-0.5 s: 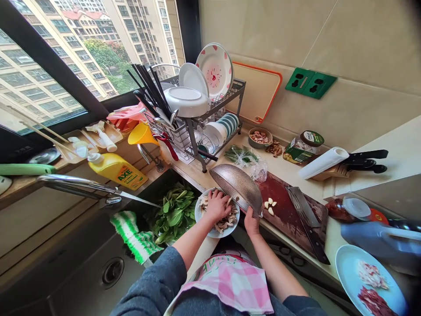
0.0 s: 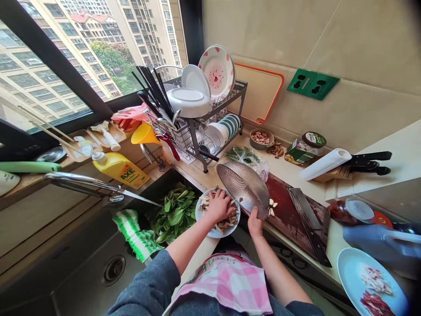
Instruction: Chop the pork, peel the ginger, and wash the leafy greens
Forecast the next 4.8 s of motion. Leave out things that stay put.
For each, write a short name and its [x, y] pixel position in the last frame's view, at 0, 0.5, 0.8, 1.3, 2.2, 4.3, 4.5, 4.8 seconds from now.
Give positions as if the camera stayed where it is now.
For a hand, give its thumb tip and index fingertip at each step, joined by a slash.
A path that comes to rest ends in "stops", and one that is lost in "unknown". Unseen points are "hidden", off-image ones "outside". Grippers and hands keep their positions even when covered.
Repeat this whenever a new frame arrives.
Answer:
metal mesh strainer bowl: [243, 188] [245, 183] [245, 180] [280, 187] [297, 209] hidden hidden hidden
pale blue plate of sliced mushrooms: [218, 212] [218, 212] [218, 212] [219, 213] [219, 212] outside hidden hidden
left hand: [234, 209]/[232, 200] [239, 204]/[241, 198] [228, 209]/[232, 207] [220, 199]/[220, 196] [206, 219]/[204, 211] outside unknown

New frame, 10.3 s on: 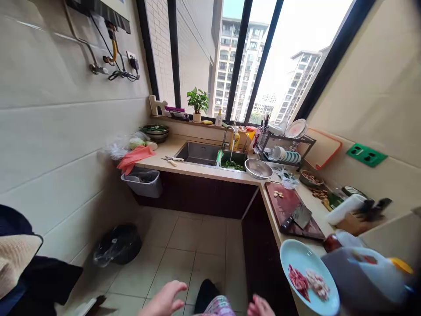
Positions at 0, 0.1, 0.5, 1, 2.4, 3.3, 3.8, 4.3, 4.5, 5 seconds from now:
metal mesh strainer bowl: [259, 168] [259, 168] [259, 168] [231, 162] hidden [199, 162] stops
left hand: [181, 295]/[186, 283] [177, 276]/[181, 268] [189, 206]/[190, 206] [216, 157]/[216, 158] unknown
right hand: [252, 269]/[253, 272] [251, 254]/[252, 256] [258, 175]/[259, 179] [234, 164]/[235, 166] [227, 165]/[228, 164] [229, 170]/[230, 169] [229, 166]/[228, 167] [229, 163]/[229, 164] [230, 171]/[230, 169] [228, 175]/[227, 171]

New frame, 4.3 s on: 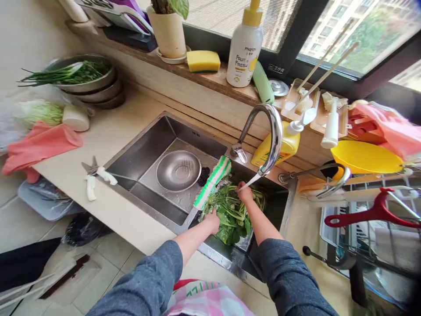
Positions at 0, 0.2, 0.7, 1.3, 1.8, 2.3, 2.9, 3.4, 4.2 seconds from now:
left hand: [219, 230]/[220, 216] [231, 224]/[237, 209] [232, 208]/[236, 199] [232, 209]/[237, 195] [228, 227]/[238, 217] [224, 234]/[230, 228] [195, 230]/[205, 227] [200, 224]/[207, 221] [210, 236]/[218, 233]
right hand: [238, 189]/[240, 187] [233, 208]/[236, 198] [222, 221]/[228, 205] [243, 205]/[251, 199] [243, 196]/[249, 187] [230, 218]/[230, 207] [233, 183]/[232, 183] [240, 176]/[240, 177] [239, 200]/[245, 192]

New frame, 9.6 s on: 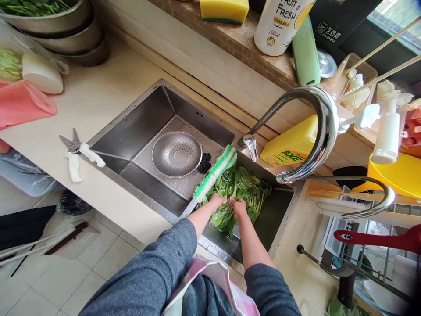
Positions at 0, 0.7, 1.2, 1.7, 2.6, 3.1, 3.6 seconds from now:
right hand: [227, 197]/[231, 199] [228, 197]/[231, 200] [224, 201]/[227, 201] [221, 203]/[225, 202] [226, 200]/[224, 204] [224, 212]/[227, 210] [248, 212]/[243, 212]

